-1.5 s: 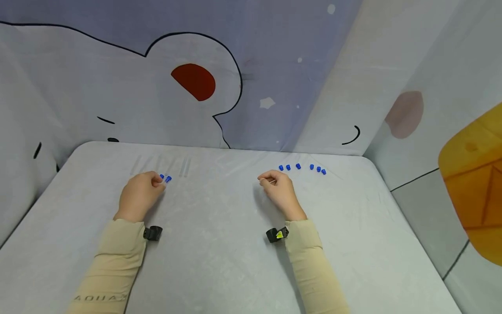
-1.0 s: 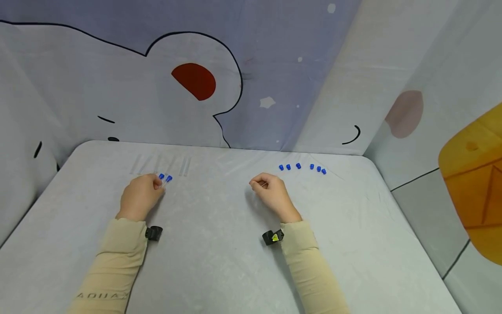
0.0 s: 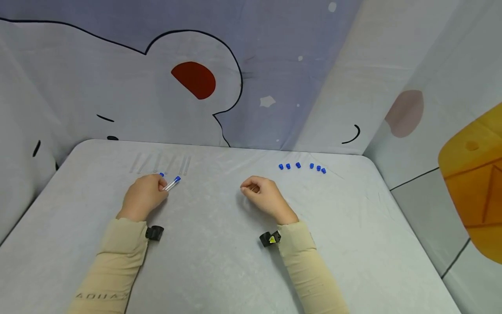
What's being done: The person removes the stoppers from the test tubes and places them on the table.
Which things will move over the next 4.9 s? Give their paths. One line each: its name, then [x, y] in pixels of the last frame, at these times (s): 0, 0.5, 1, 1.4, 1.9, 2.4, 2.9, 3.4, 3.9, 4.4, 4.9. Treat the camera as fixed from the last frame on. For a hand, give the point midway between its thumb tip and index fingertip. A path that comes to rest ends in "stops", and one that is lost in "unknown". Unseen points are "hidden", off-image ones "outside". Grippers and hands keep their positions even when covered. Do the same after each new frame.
clear test tube: [168, 188] [186, 187] [203, 192] [210, 197] [213, 201] stops
blue stopper: [177, 179] [196, 178] [214, 185] [221, 190] [225, 197] stops
left hand: [165, 190] [181, 188] [200, 194] [205, 198] [211, 202] stops
right hand: [239, 188] [236, 190] [233, 188] [228, 190] [225, 197] stops

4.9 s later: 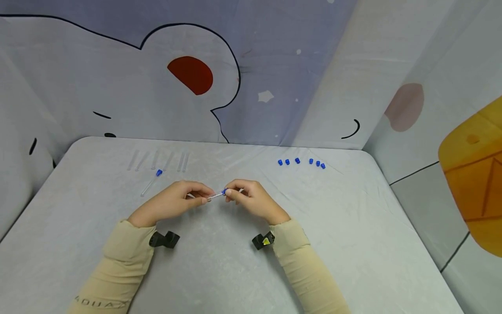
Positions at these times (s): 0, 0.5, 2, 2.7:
clear test tube: [212, 197] [211, 195] [213, 193] [196, 180]
blue stopper: [224, 192] [224, 189] [227, 187] [246, 177]
left hand: [209, 197] [209, 195] [208, 193] [199, 178]
right hand: [223, 193] [223, 189] [225, 186] [244, 175]

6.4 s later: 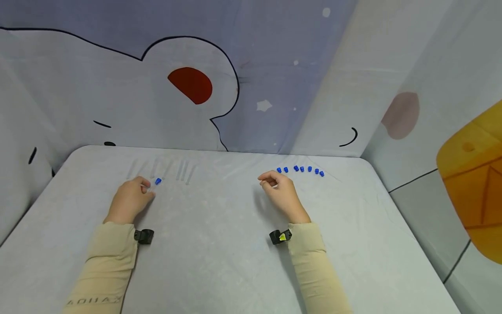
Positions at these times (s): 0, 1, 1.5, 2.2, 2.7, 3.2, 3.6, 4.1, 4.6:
clear test tube: [151, 189] [176, 187] [199, 195] [210, 203] [213, 207] stops
blue stopper: [158, 181] [186, 177] [210, 188] [223, 199] [225, 202] [226, 203] [227, 203] [227, 199] [227, 198]
left hand: [150, 189] [177, 187] [197, 196] [209, 204] [212, 206] [213, 207] [213, 207] [213, 203] [213, 203]
right hand: [258, 180] [246, 187] [238, 190] [226, 201] stops

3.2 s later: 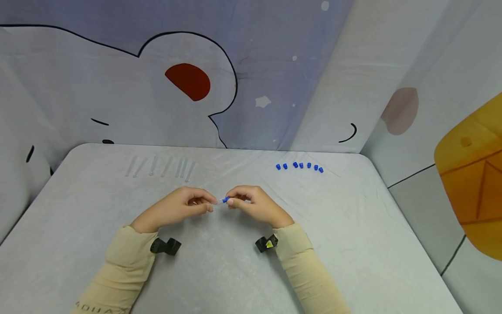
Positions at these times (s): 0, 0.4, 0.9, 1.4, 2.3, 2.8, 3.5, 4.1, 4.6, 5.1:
clear test tube: [213, 204] [213, 204] [213, 202] [213, 201] [214, 202] [214, 201] [213, 200] [213, 197] [209, 195] [206, 194]
blue stopper: [225, 200] [226, 200] [226, 196] [226, 195] [226, 197] [226, 196] [226, 193] [226, 192] [230, 188] [244, 181]
left hand: [212, 204] [211, 204] [212, 200] [212, 200] [212, 201] [211, 200] [211, 198] [210, 197] [207, 196] [204, 194]
right hand: [225, 201] [225, 201] [225, 198] [224, 198] [225, 198] [224, 197] [224, 195] [225, 191] [229, 188] [240, 181]

